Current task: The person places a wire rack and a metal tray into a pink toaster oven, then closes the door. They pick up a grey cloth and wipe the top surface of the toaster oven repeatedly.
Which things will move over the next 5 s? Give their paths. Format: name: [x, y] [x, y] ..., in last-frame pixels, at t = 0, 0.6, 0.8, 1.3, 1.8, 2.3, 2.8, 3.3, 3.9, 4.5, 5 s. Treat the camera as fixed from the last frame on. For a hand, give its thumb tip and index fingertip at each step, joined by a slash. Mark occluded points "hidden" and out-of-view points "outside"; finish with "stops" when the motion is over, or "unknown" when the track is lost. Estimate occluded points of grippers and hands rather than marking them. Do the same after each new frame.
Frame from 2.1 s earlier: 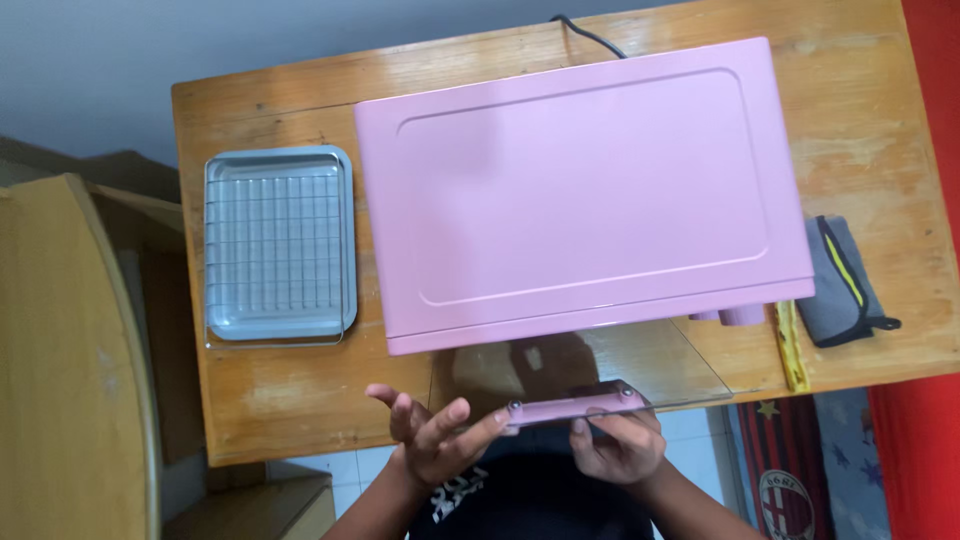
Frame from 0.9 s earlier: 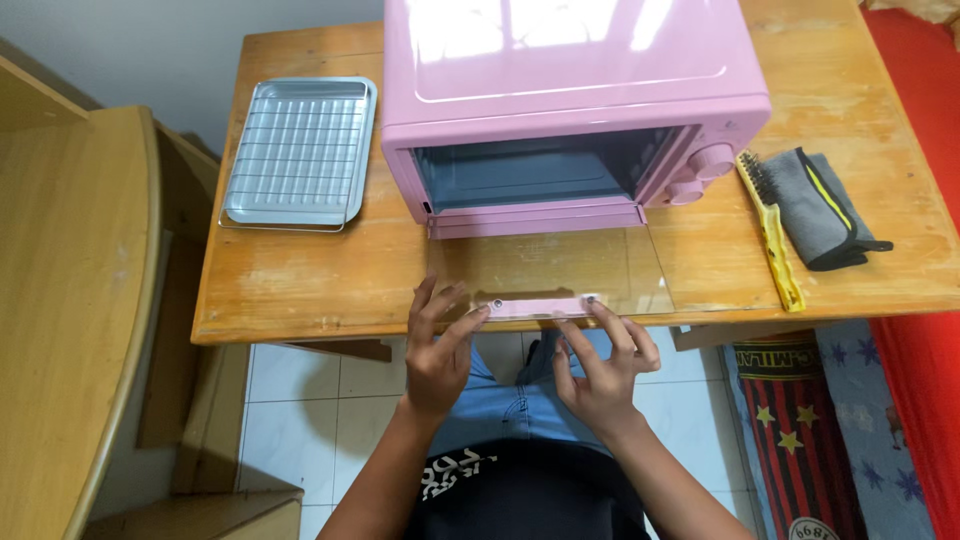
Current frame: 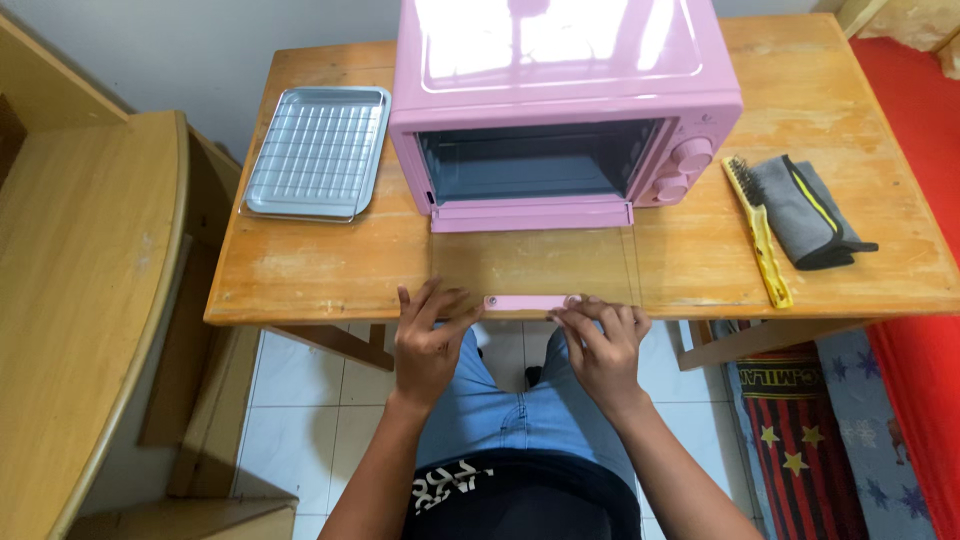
wire rack: [312, 154] [312, 154] [312, 154] [312, 154] [312, 154] [312, 154] [312, 158] [302, 157] [286, 283] [474, 363] [562, 345]
left hand: [464, 321]/[481, 308] [473, 323]/[471, 303] [449, 309]/[450, 295] [371, 268]/[367, 246] [337, 230]/[329, 205] [361, 260]/[342, 191] [357, 259]/[344, 208] [355, 270]/[341, 220] [326, 349]/[292, 278] [416, 366]/[388, 287] [481, 424]/[510, 310]
right hand: [557, 319]/[560, 312] [533, 306]/[534, 296] [501, 300]/[502, 295] [405, 296]/[409, 276] [366, 260]/[370, 214] [361, 257]/[367, 192] [368, 257]/[378, 185] [365, 268]/[379, 196] [392, 379]/[381, 290] [587, 464]/[561, 368] [677, 451]/[628, 371]

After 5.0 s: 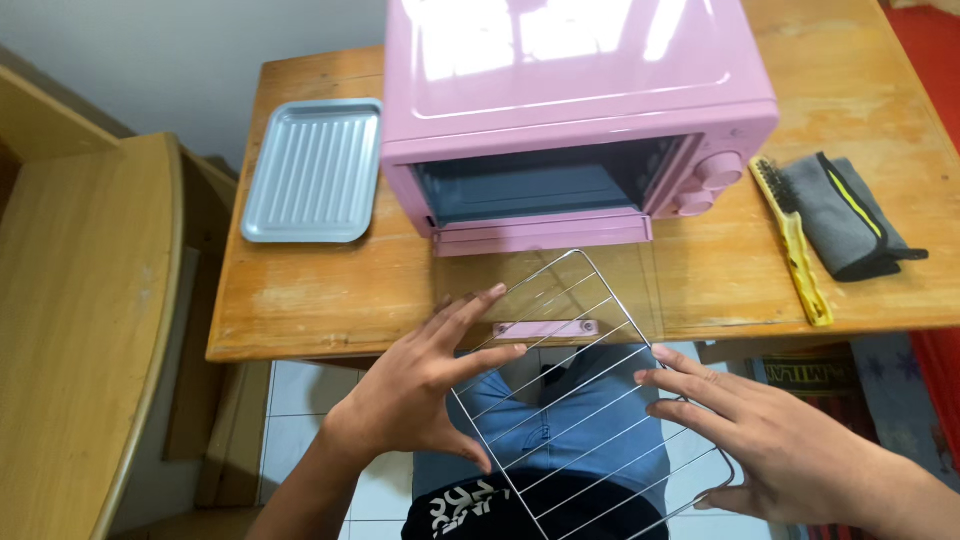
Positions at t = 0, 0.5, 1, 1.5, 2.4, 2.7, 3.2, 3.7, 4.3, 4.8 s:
wire rack: [582, 408] [581, 385] [563, 330] [562, 305] [567, 268] [562, 266] [550, 255] [551, 241] [550, 226] [552, 197]
left hand: [489, 480]/[522, 351] [497, 450]/[461, 390] [491, 414]/[447, 363] [509, 393]/[454, 358] [512, 352]/[495, 346] [508, 346]/[493, 338] [498, 337]/[486, 330] [506, 333]/[488, 326] [516, 311]/[496, 305] [512, 260]/[498, 264]
right hand: [710, 508]/[655, 414] [703, 472]/[651, 384] [682, 493]/[610, 352] [611, 486]/[579, 359] [667, 384]/[594, 307] [647, 364]/[590, 303] [642, 344]/[592, 291] [647, 335]/[593, 279] [639, 303]/[602, 251] [612, 272]/[603, 211]

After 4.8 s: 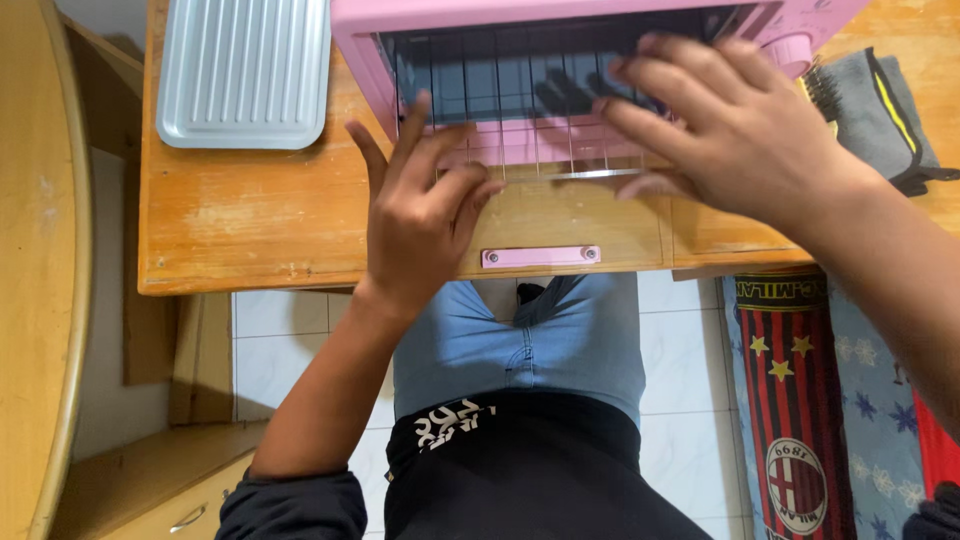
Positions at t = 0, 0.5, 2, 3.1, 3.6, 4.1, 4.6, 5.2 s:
wire rack: [547, 90] [540, 68] [556, 72] [476, 105] stops
ridged metal tray: [246, 56] [246, 56] [246, 56] [246, 56] [246, 56] [246, 56] [261, 97] [268, 113]
left hand: [498, 179]/[481, 185] [490, 124]/[466, 78] [520, 195]/[476, 116] [348, 244]/[332, 204] [313, 205]/[288, 165] [299, 173]/[255, 121] [291, 127]/[249, 75] [262, 115]/[255, 92]
right hand: [622, 186]/[613, 106] [637, 128]/[637, 64] [582, 171]/[632, 110] [386, 277]/[375, 221] [327, 230]/[324, 156] [321, 184]/[340, 108] [304, 127]/[334, 53] [314, 120]/[339, 52]

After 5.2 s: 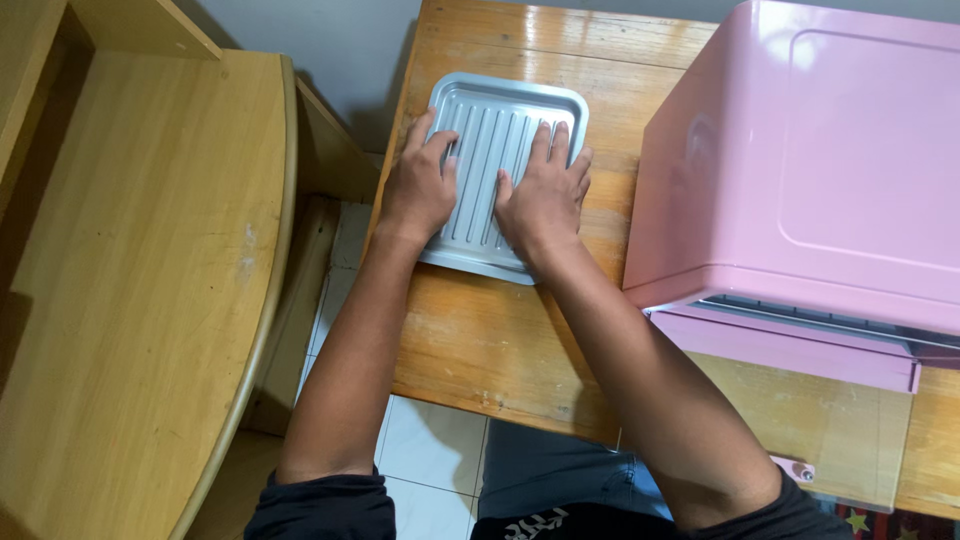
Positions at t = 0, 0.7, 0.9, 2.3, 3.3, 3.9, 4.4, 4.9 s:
ridged metal tray: [492, 175] [475, 219] [456, 277] [733, 539] [804, 462] [810, 409] [819, 408] [810, 374]
left hand: [455, 158]/[456, 135] [429, 207]/[425, 172] [410, 266]/[401, 226] [569, 438]/[626, 418] [729, 528]/[730, 460] [703, 431]/[734, 417] [704, 414]/[737, 399] [698, 391]/[722, 373]
right hand: [503, 177]/[551, 124] [489, 196]/[532, 146] [477, 252]/[511, 196] [809, 497]/[863, 444] [839, 445]/[852, 402] [816, 432]/[843, 396] [768, 459]/[830, 405] [760, 434]/[814, 418]

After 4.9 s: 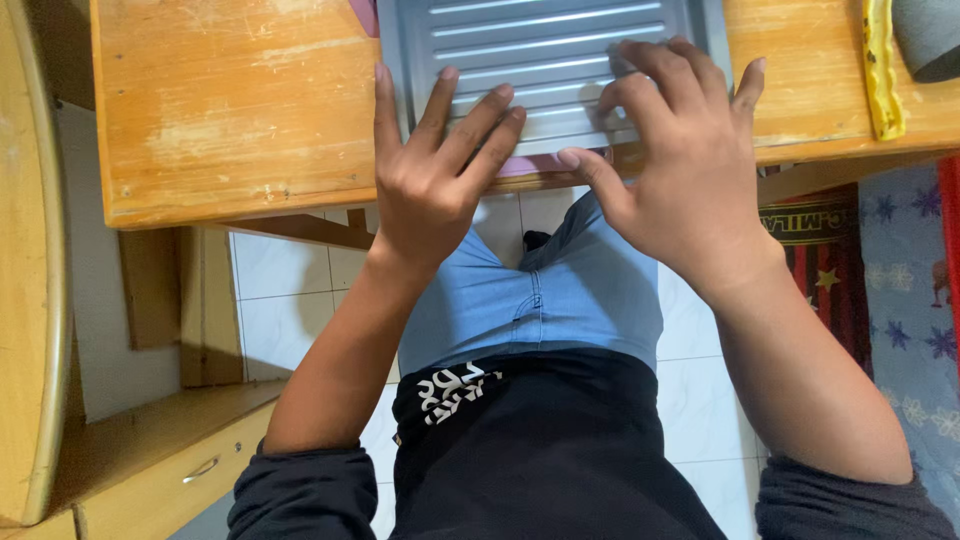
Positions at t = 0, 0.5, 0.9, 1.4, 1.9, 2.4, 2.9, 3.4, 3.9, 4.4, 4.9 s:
glass oven door with pink handle: [540, 127] [540, 127] [540, 127] [540, 127] [540, 127] [540, 127] [540, 127] [540, 127] [540, 127] [540, 127] [540, 148]
ridged metal tray: [549, 45] [551, 9] outside outside outside outside outside outside stops
left hand: [500, 139]/[516, 109] [491, 120]/[509, 87] [483, 100]/[500, 64] [496, 85]/[490, 56] [467, 18]/outside outside outside [487, 112]/[485, 59] [516, 87]/outside [508, 251]/[482, 140] [490, 234]/[489, 162]
right hand: [570, 158]/[610, 115] [572, 131]/[626, 102] [564, 107]/[627, 68] [566, 76]/outside [572, 47]/outside outside outside [584, 70]/outside [583, 67]/outside [565, 230]/[581, 116] [585, 222]/[577, 160]

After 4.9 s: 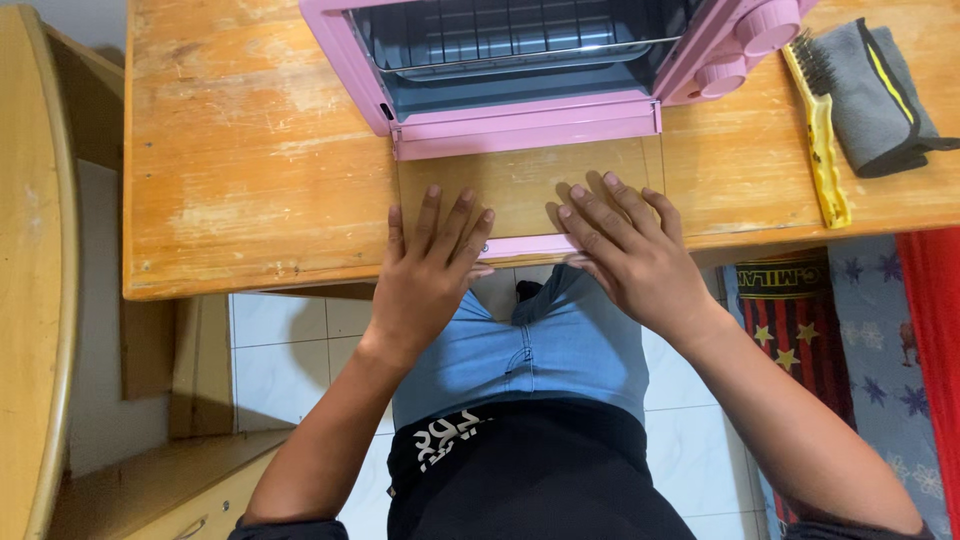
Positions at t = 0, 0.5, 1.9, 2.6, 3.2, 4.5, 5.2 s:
glass oven door with pink handle: [531, 202] [533, 201] [532, 139] [543, 95] [543, 101] [539, 85] [541, 94]
left hand: [489, 275]/[488, 213] [487, 260]/[487, 214] [477, 170]/[469, 129] [483, 126]/[490, 121] [487, 116]/[480, 127] [479, 134]/[473, 144] [490, 143]/[479, 149]
right hand: [571, 264]/[563, 212] [586, 248]/[563, 217] [590, 157]/[586, 107] [613, 113]/[593, 83] [592, 131]/[598, 98] [583, 122]/[620, 77] [598, 143]/[624, 101]

